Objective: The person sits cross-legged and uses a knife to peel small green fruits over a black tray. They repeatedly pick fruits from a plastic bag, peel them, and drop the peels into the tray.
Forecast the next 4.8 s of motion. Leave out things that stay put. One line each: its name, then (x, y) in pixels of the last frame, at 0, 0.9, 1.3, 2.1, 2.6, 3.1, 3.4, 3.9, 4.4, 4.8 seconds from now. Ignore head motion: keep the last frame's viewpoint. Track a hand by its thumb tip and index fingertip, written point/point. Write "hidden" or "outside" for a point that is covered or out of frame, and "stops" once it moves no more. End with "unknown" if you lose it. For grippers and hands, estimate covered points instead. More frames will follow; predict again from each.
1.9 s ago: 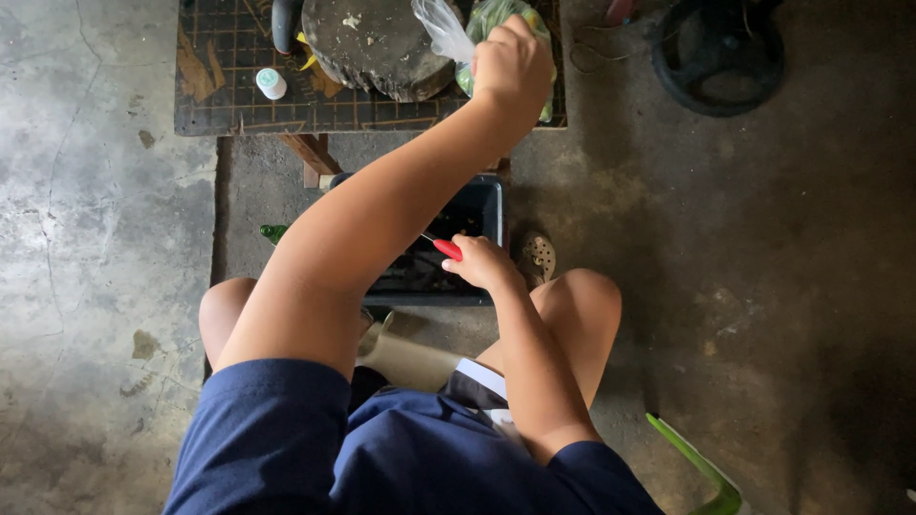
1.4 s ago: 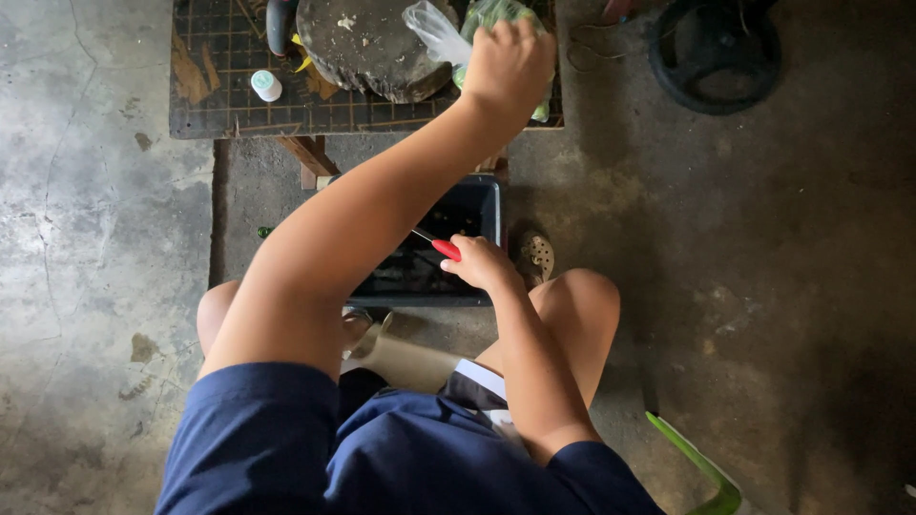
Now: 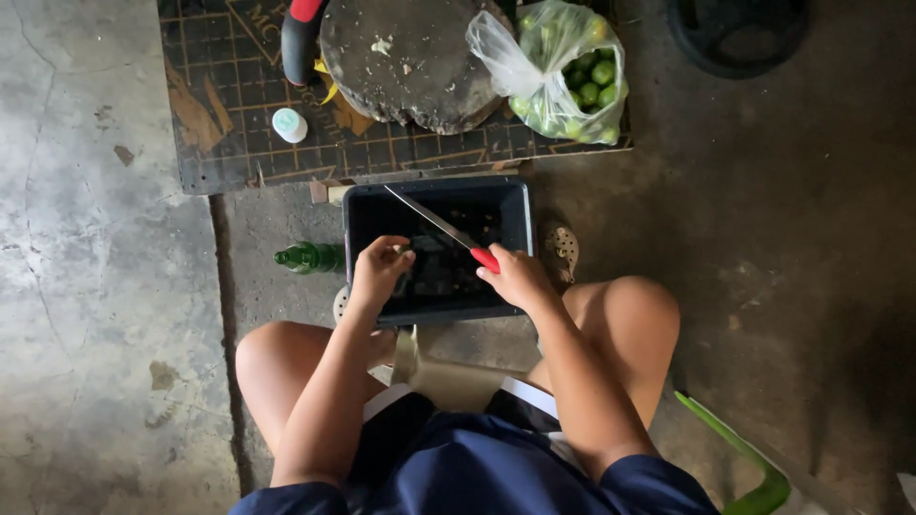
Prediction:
red-handled knife: (448, 230) (449, 230) (448, 230) (449, 230) (453, 232) (466, 230) (469, 232) (469, 231) (455, 239) (455, 245)
small green citrus fruit: (402, 250) (404, 249) (404, 248) (405, 247) (406, 245) (410, 236) (414, 238) (408, 236) (412, 233) (417, 234)
left hand: (411, 254)/(406, 242) (404, 255)/(406, 238) (405, 254)/(404, 236) (409, 253)/(402, 237) (414, 251)/(407, 237) (411, 245)/(411, 231) (410, 246)/(412, 226) (400, 243)/(409, 224) (401, 235)/(407, 226) (410, 239)/(409, 227)
right hand: (480, 274)/(490, 260) (480, 274)/(491, 262) (478, 274)/(489, 259) (479, 275)/(489, 260) (484, 277)/(495, 261) (496, 280)/(511, 267) (498, 283)/(513, 268) (496, 281)/(512, 272) (490, 285)/(502, 271) (489, 289)/(496, 270)

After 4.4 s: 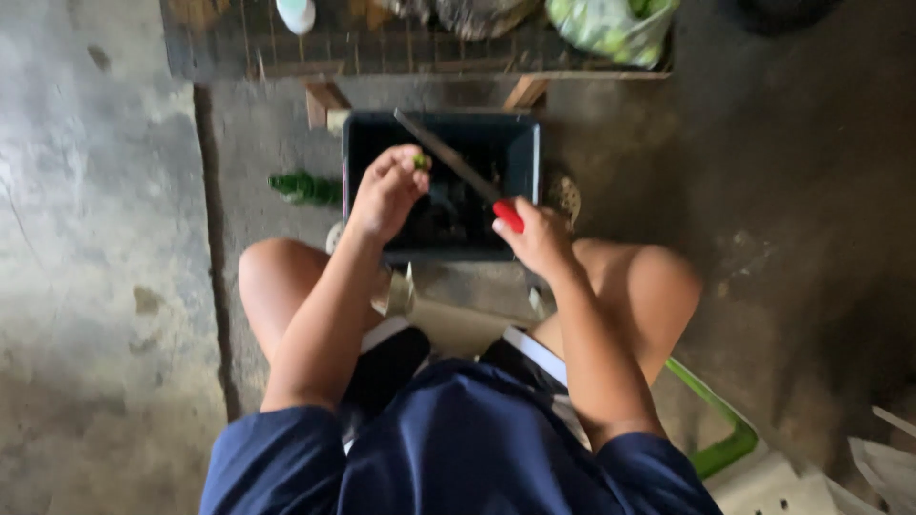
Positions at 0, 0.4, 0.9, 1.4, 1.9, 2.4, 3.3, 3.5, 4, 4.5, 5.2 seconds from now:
red-handled knife: (465, 173) (465, 180) (462, 181) (450, 191) (430, 189) (423, 192) (424, 191) (424, 190) (423, 186) (429, 186) (442, 176)
small green citrus fruit: (421, 162) (426, 164) (426, 167) (425, 163) (409, 158) (403, 159) (405, 163) (409, 166) (409, 163) (420, 174) (434, 189)
left hand: (410, 163)/(416, 154) (419, 168)/(418, 156) (423, 170)/(423, 159) (423, 173)/(420, 156) (410, 169)/(406, 157) (396, 161)/(396, 155) (405, 163)/(405, 157) (411, 166)/(410, 161) (407, 164)/(408, 158) (421, 174)/(422, 168) (433, 190)/(436, 184)
right hand: (497, 223)/(510, 211) (496, 228)/(505, 209) (496, 230)/(503, 212) (486, 235)/(496, 217) (475, 239)/(486, 223) (463, 241)/(477, 228) (461, 243)/(475, 232) (461, 242)/(473, 230) (462, 238)/(475, 225) (466, 237)/(478, 225) (472, 230)/(486, 218)

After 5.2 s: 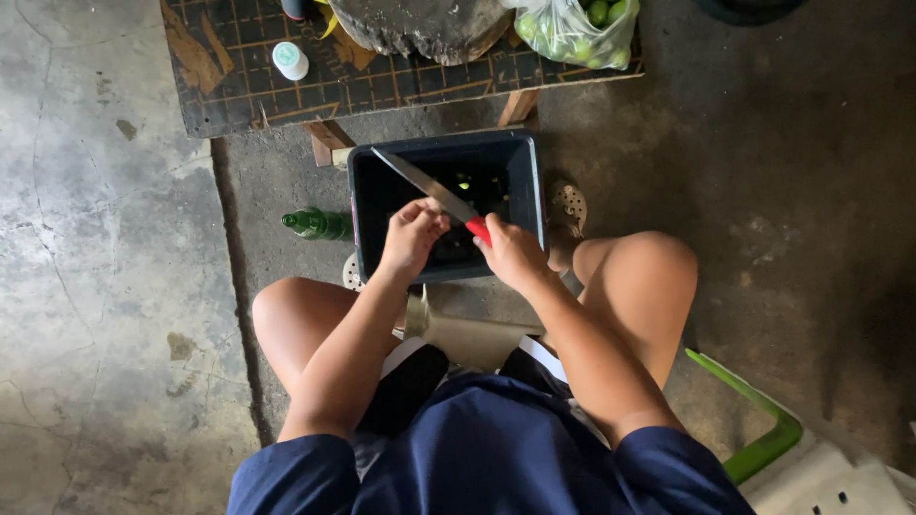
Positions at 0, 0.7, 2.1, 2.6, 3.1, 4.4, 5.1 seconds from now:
red-handled knife: (441, 196) (448, 191) (432, 205) (434, 202) (434, 206) (417, 198) (434, 166)
small green citrus fruit: (435, 209) (418, 190) (418, 181) (420, 185) (416, 184) (409, 191) (419, 192)
left hand: (435, 211)/(437, 204) (415, 190)/(417, 184) (410, 183)/(417, 178) (416, 188)/(417, 175) (411, 187)/(411, 177) (411, 190)/(411, 193) (408, 194)/(413, 193)
right hand: (475, 244)/(488, 231) (483, 241)/(497, 229) (476, 246)/(491, 236) (477, 245)/(490, 233) (475, 249)/(487, 237) (457, 245)/(472, 234) (461, 222)/(479, 214)

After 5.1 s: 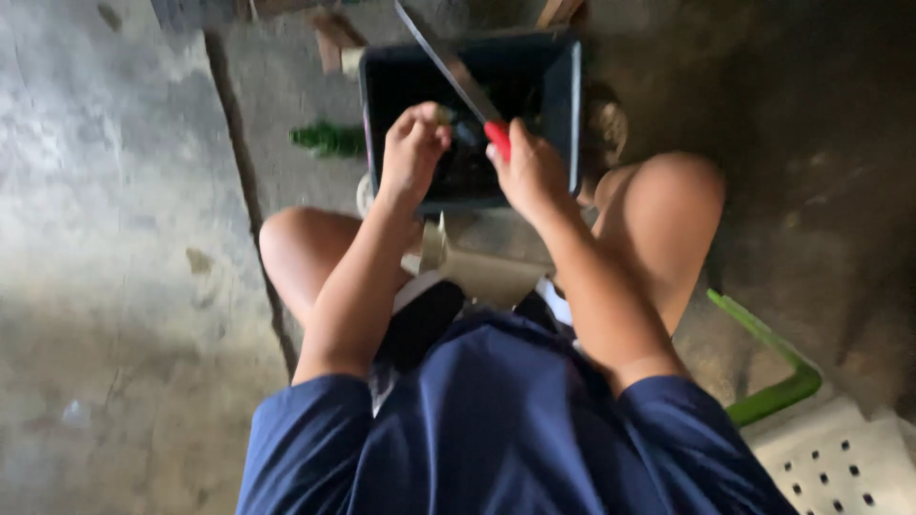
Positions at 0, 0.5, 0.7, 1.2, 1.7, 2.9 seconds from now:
red-handled knife: (461, 83) (467, 89) (447, 97) (476, 98) (485, 96) (503, 88)
small green citrus fruit: (442, 114) (446, 137) hidden hidden hidden hidden
left hand: (430, 116)/(436, 115) (448, 143)/(439, 128) (436, 141)/(431, 133) (437, 149)/(427, 148) (435, 147)/(426, 152) (455, 155)/(445, 156)
right hand: (489, 152)/(510, 143) (495, 157)/(513, 143) (492, 160)/(507, 145) (510, 158)/(526, 142) (516, 155)/(533, 130) (526, 145)/(542, 133)

